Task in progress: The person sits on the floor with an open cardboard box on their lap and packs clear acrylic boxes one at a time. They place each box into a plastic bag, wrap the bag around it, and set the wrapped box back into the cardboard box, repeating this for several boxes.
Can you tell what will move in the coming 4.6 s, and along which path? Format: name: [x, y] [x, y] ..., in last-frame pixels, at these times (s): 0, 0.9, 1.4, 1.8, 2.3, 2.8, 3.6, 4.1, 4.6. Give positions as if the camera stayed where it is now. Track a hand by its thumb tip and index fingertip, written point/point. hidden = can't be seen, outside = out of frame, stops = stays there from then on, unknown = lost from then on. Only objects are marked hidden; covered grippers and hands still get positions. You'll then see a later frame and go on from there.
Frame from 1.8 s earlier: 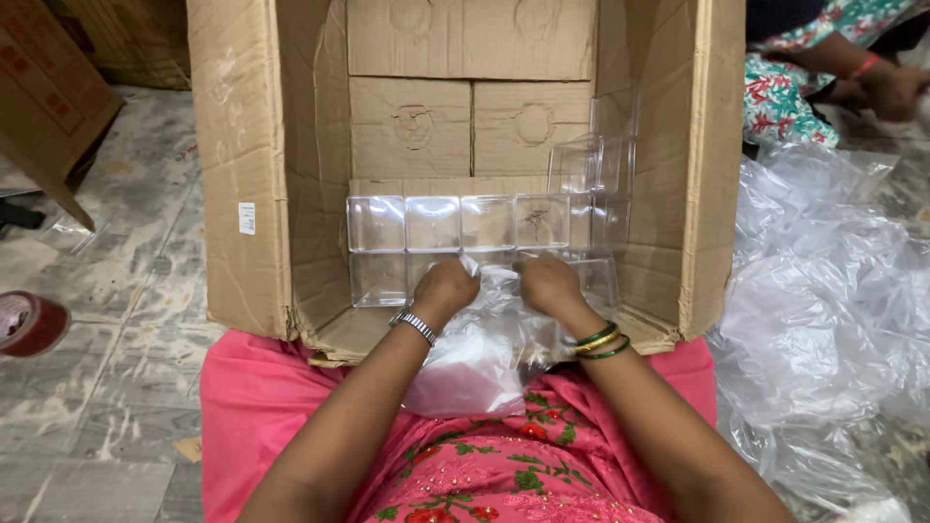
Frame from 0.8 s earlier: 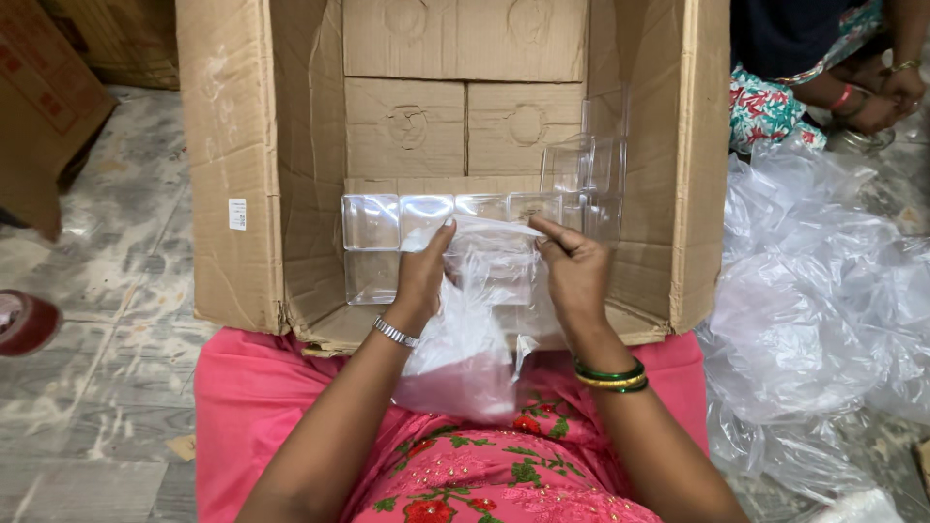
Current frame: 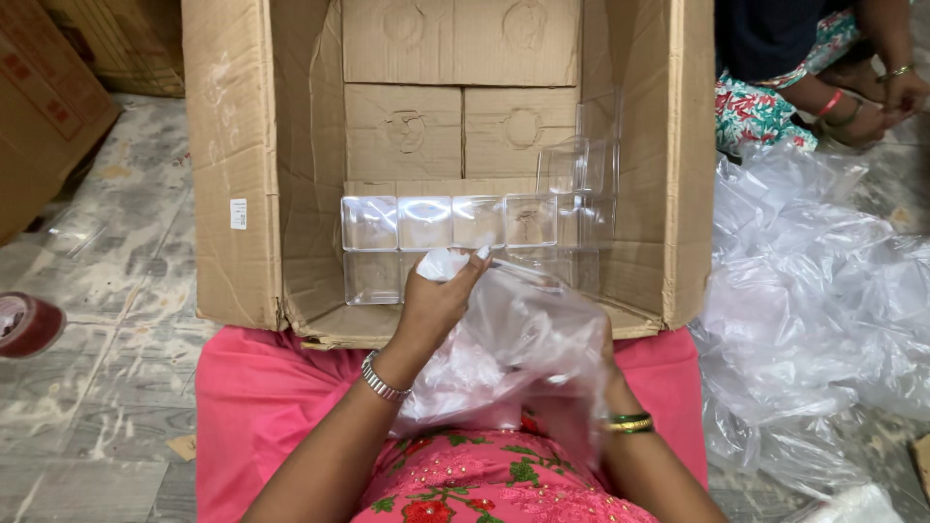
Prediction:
bunch of thin plastic bags: [450, 363] [465, 331] [459, 327] [445, 345] [429, 403] [430, 406] [375, 321] [372, 344] [410, 350]
clear plastic bag: [541, 331] [775, 296] [738, 290] stops
clear acrylic box: [520, 312] [776, 293] [734, 292] stops
clear plastic bag: hidden hidden hidden hidden [473, 374] [477, 384] [439, 245] [438, 278] [475, 260]
clear acrylic box: hidden hidden hidden hidden [429, 294] [429, 294] [429, 294] [442, 284] [475, 273]
left hand: [484, 255]/[487, 262] [460, 234]/[476, 219] [471, 262]/[464, 249] [474, 284]/[455, 263] [456, 357]/[443, 350] [448, 351]/[444, 345] [402, 245]/[394, 248] [417, 269]/[411, 266] [429, 257]/[439, 257]
right hand: [538, 309]/[501, 293] [787, 304]/[848, 312] [758, 265]/[793, 262] [483, 293]/[480, 282] [499, 341]/[503, 325] [495, 337]/[489, 332] [485, 218]/[496, 201] [466, 262]/[465, 257] [516, 238]/[508, 217]

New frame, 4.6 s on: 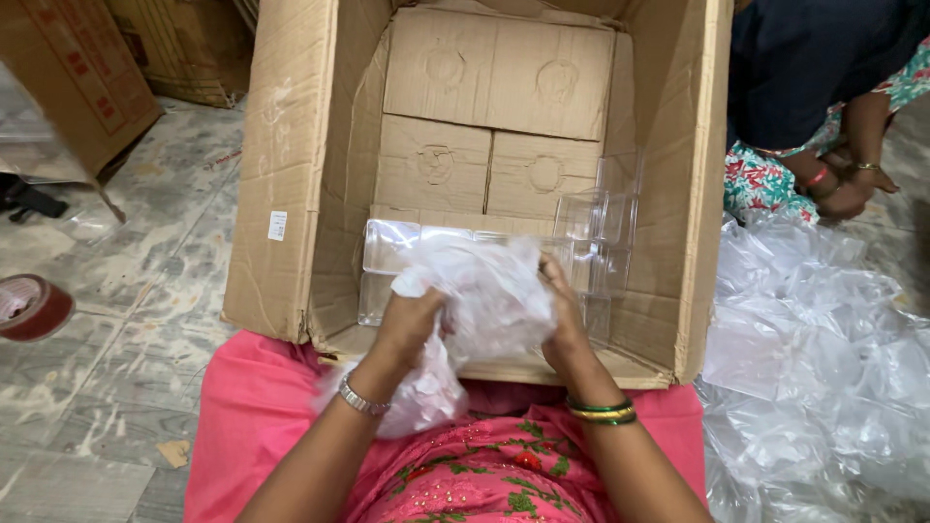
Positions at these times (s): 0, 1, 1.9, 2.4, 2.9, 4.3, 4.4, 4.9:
bunch of thin plastic bags: [418, 378] [444, 377] [413, 365] [358, 413] [417, 395] [428, 358] [429, 380] [435, 358]
clear plastic bag: [491, 295] [769, 393] [761, 342] stops
clear acrylic box: [494, 308] [763, 393] [757, 341] stops
clear plastic bag: hidden hidden hidden hidden [460, 338] [505, 305] [501, 312] [502, 314]
clear acrylic box: [554, 327] [554, 327] [554, 327] [542, 330] [514, 338] [514, 338] [501, 332] [495, 304]
left hand: [447, 288]/[457, 288] [470, 315]/[471, 287] [440, 289]/[431, 288] [369, 336]/[365, 319] [445, 311]/[429, 279] [458, 280]/[452, 283] [459, 305]/[454, 304] [457, 256]/[457, 262]
right hand: [532, 278]/[526, 256] [786, 426]/[817, 428] [717, 350]/[722, 348] [538, 334]/[554, 294] [493, 284]/[487, 285] [521, 294]/[518, 283] [509, 315]/[504, 304] [518, 282]/[514, 264]

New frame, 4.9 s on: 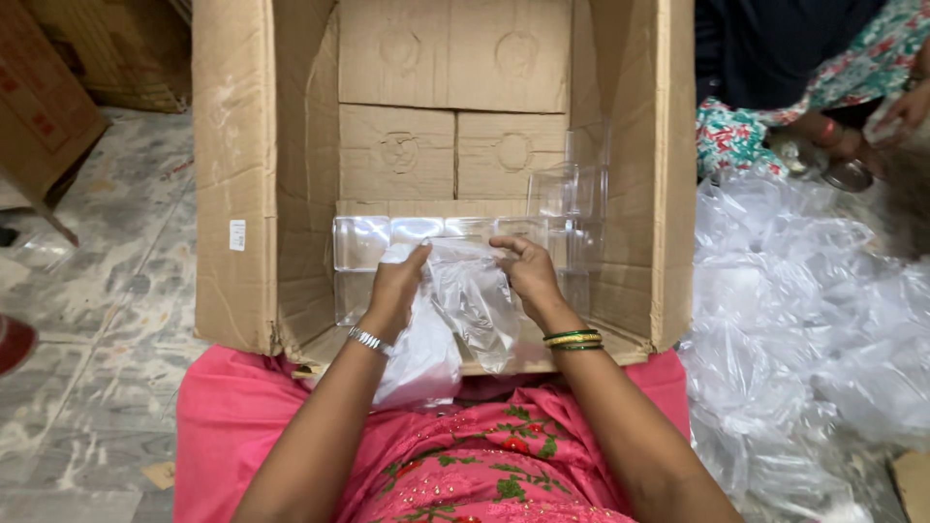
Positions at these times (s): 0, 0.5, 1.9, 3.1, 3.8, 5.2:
bunch of thin plastic bags: [418, 349] [429, 379] [436, 405] [420, 395] [418, 402] [426, 405]
clear plastic bag: [477, 298] [536, 352] [764, 347] stops
clear acrylic box: [474, 288] [506, 324] hidden hidden hidden hidden
clear acrylic box: [554, 192] [554, 192] [554, 198] [437, 282] [421, 288] [456, 306]
left hand: [430, 243]/[432, 249] [461, 268]/[464, 275] [469, 316]/[461, 324] [404, 282]/[437, 282] [380, 271]/[426, 279] [421, 295]/[453, 283]
right hand: [495, 263]/[490, 245] [523, 363]/[494, 349] [561, 202]/[582, 183] [454, 283]/[460, 256] [428, 351]/[450, 305] [439, 354]/[472, 264]

